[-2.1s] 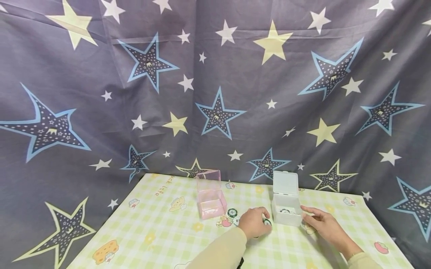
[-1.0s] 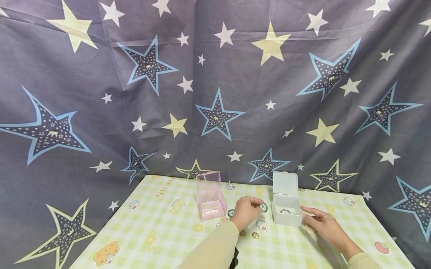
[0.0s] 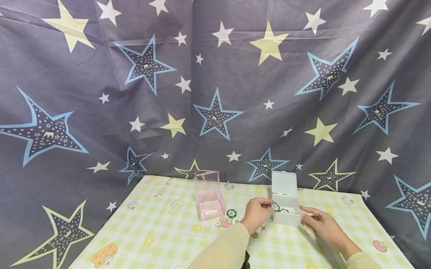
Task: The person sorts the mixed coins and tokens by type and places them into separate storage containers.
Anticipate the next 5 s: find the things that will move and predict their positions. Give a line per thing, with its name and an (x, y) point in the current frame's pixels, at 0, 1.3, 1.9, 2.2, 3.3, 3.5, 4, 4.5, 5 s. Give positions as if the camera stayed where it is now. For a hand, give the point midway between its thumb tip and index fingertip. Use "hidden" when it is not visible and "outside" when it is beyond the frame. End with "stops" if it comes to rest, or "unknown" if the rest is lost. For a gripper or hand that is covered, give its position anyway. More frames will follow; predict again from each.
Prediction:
green and white poker chip: (231, 214) (231, 214) hidden hidden (242, 215) (243, 216) (243, 216) (244, 217) (253, 206)
left hand: (268, 206) (264, 206) (242, 208) (229, 216) (235, 216) (238, 216) (238, 213) (237, 215) (246, 206)

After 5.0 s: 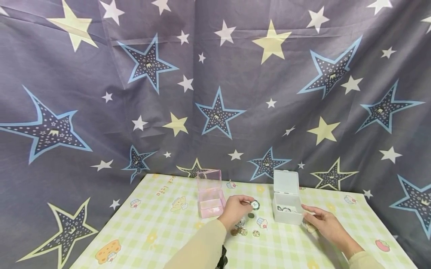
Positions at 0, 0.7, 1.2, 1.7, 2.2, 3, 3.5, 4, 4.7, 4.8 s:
green and white poker chip: (255, 205) (272, 204) (275, 203) (280, 209) hidden hidden hidden hidden hidden hidden
left hand: (248, 204) (264, 203) (267, 202) (266, 201) (252, 196) (232, 217) (232, 219) (234, 218) stops

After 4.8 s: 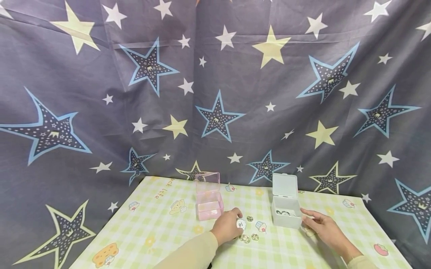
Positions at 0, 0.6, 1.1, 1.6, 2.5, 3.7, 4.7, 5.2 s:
white poker chip: (241, 224) (243, 227) (247, 223) (264, 209) (275, 209) hidden hidden hidden
left hand: (236, 222) (238, 224) (240, 219) (256, 205) (267, 206) (230, 218) (191, 206) (189, 206)
right hand: (295, 211) (296, 211) (296, 212) (296, 211) (296, 211) (296, 210) (290, 200) (267, 191)

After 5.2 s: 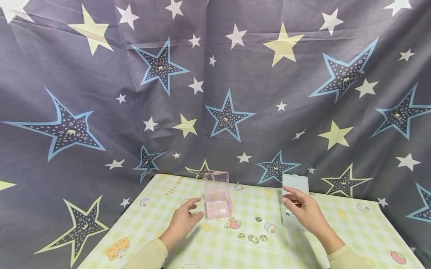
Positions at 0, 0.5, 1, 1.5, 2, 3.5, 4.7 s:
metal coin: (259, 219) (259, 219) (259, 219) (259, 219) (259, 220) (257, 222) (250, 208)
right hand: (276, 192) (255, 197) (253, 212) (253, 218) (253, 220) (250, 219) (244, 204)

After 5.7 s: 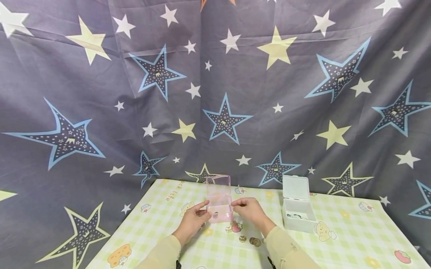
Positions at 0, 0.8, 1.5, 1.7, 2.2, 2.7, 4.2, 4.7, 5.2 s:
metal coin: (265, 240) (265, 240) (265, 240) (265, 240) (265, 241) (265, 241) (256, 220) (244, 204) (236, 204)
right hand: (228, 206) (246, 219) (259, 242) (259, 241) (260, 242) (260, 241) (250, 217) (240, 201) (231, 202)

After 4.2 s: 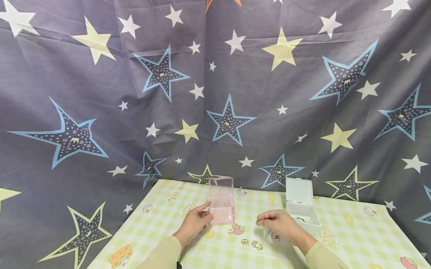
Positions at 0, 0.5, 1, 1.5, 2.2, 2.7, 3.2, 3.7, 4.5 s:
metal coin: (259, 223) (247, 206) (239, 206) (231, 208) (221, 213) stops
right hand: (253, 220) (242, 203) (234, 203) (226, 206) (227, 206) (237, 211) (255, 240) (253, 246) (255, 237)

